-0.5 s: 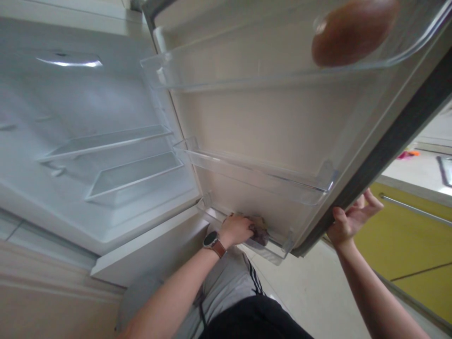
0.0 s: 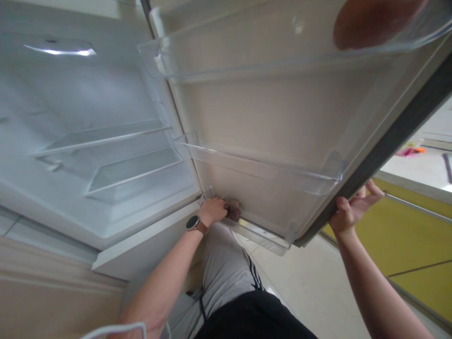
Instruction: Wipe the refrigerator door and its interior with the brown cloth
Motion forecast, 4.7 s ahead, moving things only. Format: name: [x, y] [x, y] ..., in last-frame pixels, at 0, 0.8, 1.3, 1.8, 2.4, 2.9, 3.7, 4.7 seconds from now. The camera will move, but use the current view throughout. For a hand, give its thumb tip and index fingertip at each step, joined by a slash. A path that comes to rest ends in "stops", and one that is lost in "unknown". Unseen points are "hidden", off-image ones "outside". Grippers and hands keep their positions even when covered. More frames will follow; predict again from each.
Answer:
brown cloth: [232, 209] [251, 220] [253, 220] [252, 220] [229, 207] stops
left hand: [224, 210]/[224, 211] [247, 221]/[246, 221] [250, 223]/[249, 223] [249, 223]/[250, 221] [222, 207]/[221, 209] stops

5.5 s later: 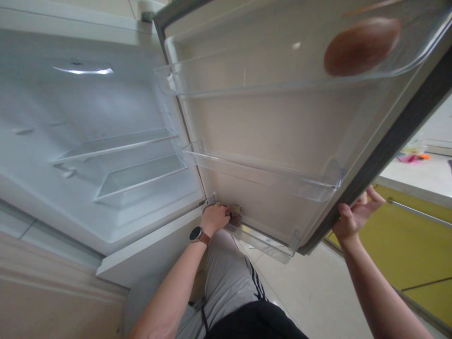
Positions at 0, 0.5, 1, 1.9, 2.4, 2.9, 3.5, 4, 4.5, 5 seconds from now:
brown cloth: [234, 214] [234, 213] [234, 214] [234, 214] [234, 214] [234, 214] [234, 215] [234, 215] [256, 219] [284, 224]

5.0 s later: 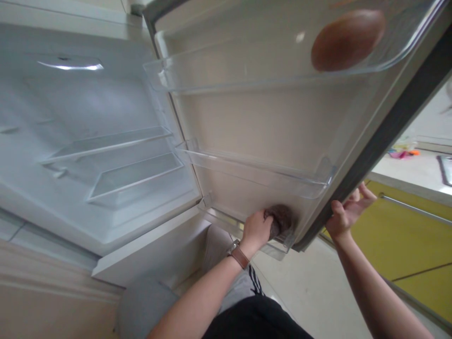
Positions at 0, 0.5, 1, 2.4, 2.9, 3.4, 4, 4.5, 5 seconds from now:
brown cloth: [280, 220] [281, 244] hidden [154, 209] [197, 207] [196, 203] stops
left hand: [272, 221]/[273, 223] [273, 260]/[277, 246] unknown
right hand: [332, 202]/[356, 188] [332, 202]/[356, 186] [332, 199]/[355, 182] [256, 243]/[254, 238] stops

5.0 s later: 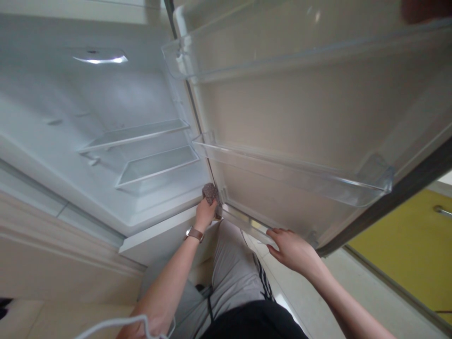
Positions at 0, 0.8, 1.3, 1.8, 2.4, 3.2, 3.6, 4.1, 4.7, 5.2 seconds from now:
brown cloth: [212, 197] [211, 197] [211, 196] [211, 196] [210, 196] [211, 196] [210, 196] [210, 196] [217, 218] [218, 215]
left hand: [214, 200]/[216, 202] [214, 200]/[215, 201] [214, 200]/[215, 201] [214, 200]/[216, 201] [214, 200]/[216, 202] [214, 200]/[215, 201] [214, 200]/[215, 201] [214, 200]/[216, 202] [211, 211]/[217, 211] [210, 212]/[217, 207]

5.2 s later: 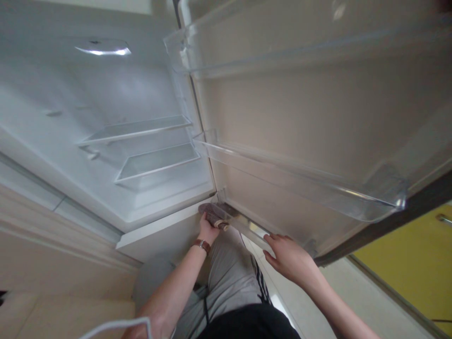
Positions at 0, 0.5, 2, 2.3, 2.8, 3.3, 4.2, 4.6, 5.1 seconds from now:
brown cloth: [217, 215] [226, 224] [265, 257] [243, 233] [260, 246] [241, 232] [224, 220] [241, 235] [290, 273]
left hand: [209, 212]/[216, 206] [219, 216]/[227, 213] [249, 236]/[261, 239] [230, 225]/[238, 223] [246, 233]/[257, 235] [229, 224]/[238, 221] [216, 218]/[223, 212] [229, 226]/[239, 223] [271, 250]/[284, 256]
right hand: [267, 251]/[266, 247] [266, 248]/[262, 240] [321, 277]/[300, 274] [319, 277]/[299, 274] [318, 276]/[299, 274] [317, 275]/[299, 273] [332, 273]/[331, 263] [395, 217]/[415, 203] [396, 233]/[403, 223]

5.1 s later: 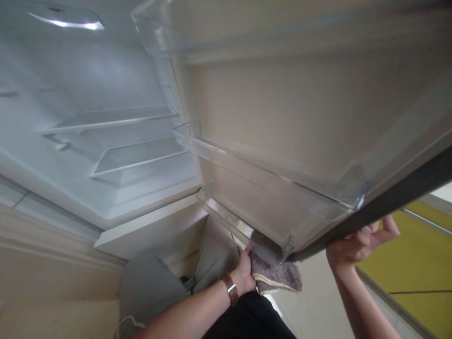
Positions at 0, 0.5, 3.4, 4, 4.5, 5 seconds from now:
brown cloth: [273, 265] [262, 258] [214, 205] [256, 234] [236, 219] [239, 214]
left hand: [256, 243]/[268, 248] [248, 241]/[258, 246] [217, 212]/[218, 208] [271, 245]/[261, 250] [241, 222]/[237, 225] [246, 220]/[241, 216]

